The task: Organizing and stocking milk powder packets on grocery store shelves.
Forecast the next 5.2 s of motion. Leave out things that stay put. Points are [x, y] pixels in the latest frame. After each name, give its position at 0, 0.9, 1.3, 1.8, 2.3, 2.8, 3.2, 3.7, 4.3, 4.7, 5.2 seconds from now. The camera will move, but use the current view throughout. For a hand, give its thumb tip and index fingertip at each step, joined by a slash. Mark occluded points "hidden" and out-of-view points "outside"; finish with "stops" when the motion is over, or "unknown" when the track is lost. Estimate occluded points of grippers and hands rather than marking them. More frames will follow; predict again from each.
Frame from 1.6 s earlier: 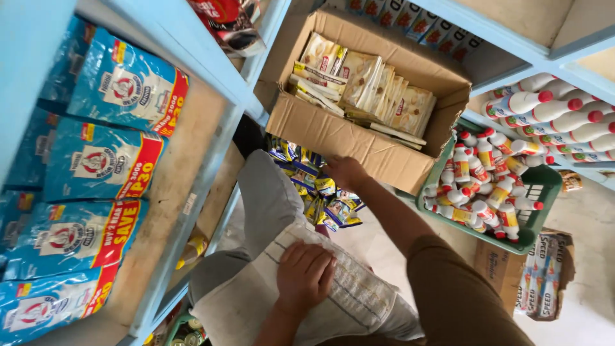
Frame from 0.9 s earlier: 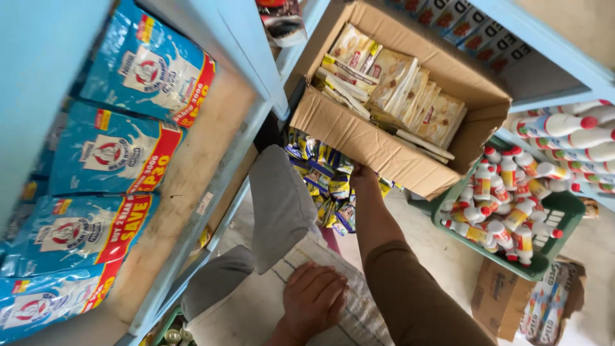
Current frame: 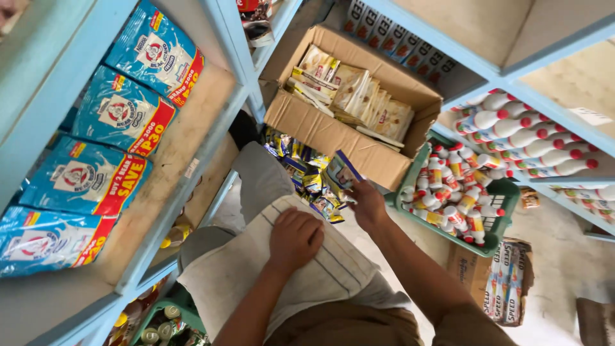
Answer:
yellow and blue Birch Tree sachet pair: [343, 175] outside outside outside outside outside [374, 261] [310, 270] [245, 266] [241, 294] [234, 336]
yellow and blue Birch Tree sachet pair: hidden outside outside outside outside outside [291, 322] outside stops
left hand: [322, 228]/[319, 226] outside outside outside outside outside [358, 316]/[338, 269] [329, 337]/[335, 319] [246, 301]/[239, 284] [233, 321]/[210, 308] outside
right hand: [358, 182]/[355, 181] outside outside outside outside outside [365, 251]/[368, 248] [309, 209]/[310, 227] [290, 278]/[286, 262] [280, 291]/[268, 290] [264, 305]/[256, 317]

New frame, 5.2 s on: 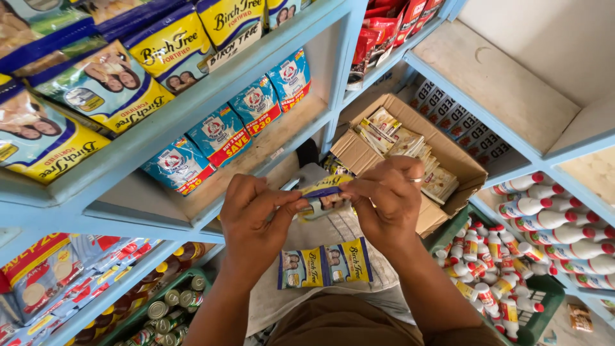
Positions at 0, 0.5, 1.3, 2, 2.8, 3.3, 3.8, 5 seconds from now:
yellow and blue Birch Tree sachet pair: [325, 195] [314, 224] [315, 205] [317, 166] [294, 220] [201, 81] outside outside
left hand: [300, 202]/[293, 194] [307, 215]/[299, 201] [310, 207]/[303, 197] [298, 192]/[261, 136] [290, 213]/[273, 171] [187, 113]/[161, 55] outside outside
right hand: [344, 191]/[346, 184] [316, 213]/[322, 201] [322, 203]/[325, 194] [311, 189]/[316, 165] [303, 228]/[298, 212] [319, 192]/[317, 154] [270, 120]/[252, 83] [122, 9]/outside

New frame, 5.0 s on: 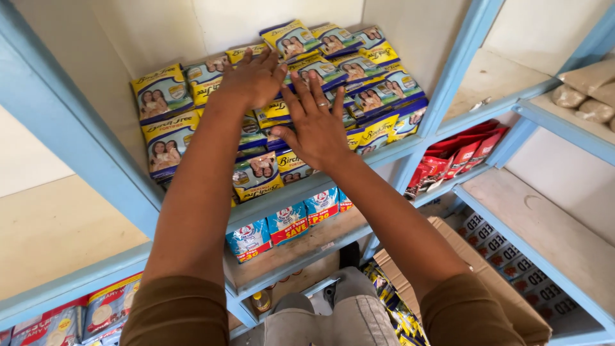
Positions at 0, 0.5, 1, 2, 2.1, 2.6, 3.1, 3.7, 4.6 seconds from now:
yellow and blue Birch Tree sachet pair: outside outside outside [336, 275] [336, 275] [336, 287] [338, 299] [342, 288] [314, 296]
left hand: [281, 68]/[274, 50] [325, 302]/[336, 283] unknown
right hand: [272, 128]/[286, 85] [318, 309]/[318, 300] outside/[315, 338] [358, 296]/[367, 265] [356, 295]/[359, 274] [353, 296]/[352, 287] [346, 300]/[348, 291] [366, 270]/[367, 268] [339, 300]/[339, 263]

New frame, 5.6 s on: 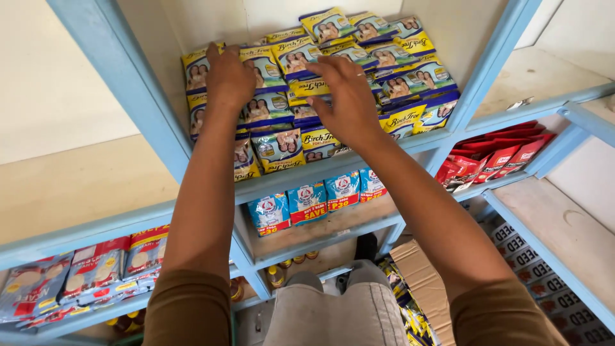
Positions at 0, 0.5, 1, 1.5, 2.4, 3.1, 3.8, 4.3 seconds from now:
yellow and blue Birch Tree sachet pair: hidden hidden hidden hidden hidden [411, 337] [428, 322] [488, 307]
left hand: [252, 64]/[238, 46] [271, 46]/[258, 35] [276, 52]/[265, 40] [275, 46]/[263, 30] [408, 282]/[415, 280] [409, 296]/[410, 293] [414, 293]/[414, 290] [431, 308]/[440, 277]
right hand: [312, 99]/[313, 63] [280, 56]/[282, 35] [286, 52]/[288, 41] [308, 38]/[310, 16] outside [400, 329]/[416, 341] [429, 328]/[436, 332] [528, 322]/[543, 325]

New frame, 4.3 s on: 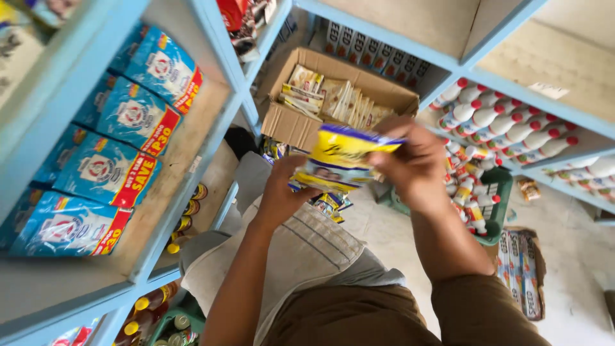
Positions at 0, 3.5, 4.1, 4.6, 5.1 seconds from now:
yellow and blue Birch Tree sachet pair: [346, 156] hidden [344, 198] [300, 185] [200, 175]
yellow and blue Birch Tree sachet pair: [322, 181] hidden [297, 226] [241, 299] [241, 299]

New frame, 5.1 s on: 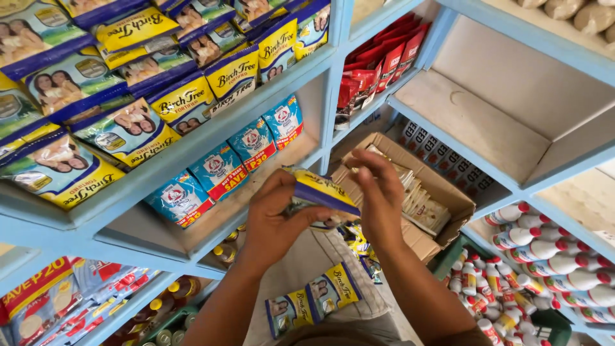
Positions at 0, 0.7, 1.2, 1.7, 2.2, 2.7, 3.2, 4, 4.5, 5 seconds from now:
yellow and blue Birch Tree sachet pair: [322, 195] [317, 207] [315, 220] [312, 157] outside outside outside outside outside outside
left hand: [327, 218]/[320, 196] [317, 208]/[302, 185] [313, 198]/[306, 192] [280, 138]/[275, 135] outside outside outside outside unknown
right hand: [360, 175]/[354, 160] [333, 204]/[338, 196] [322, 193]/[324, 188] [326, 167]/[354, 130] [337, 8]/outside outside [323, 20]/outside [335, 47]/[333, 24] unknown

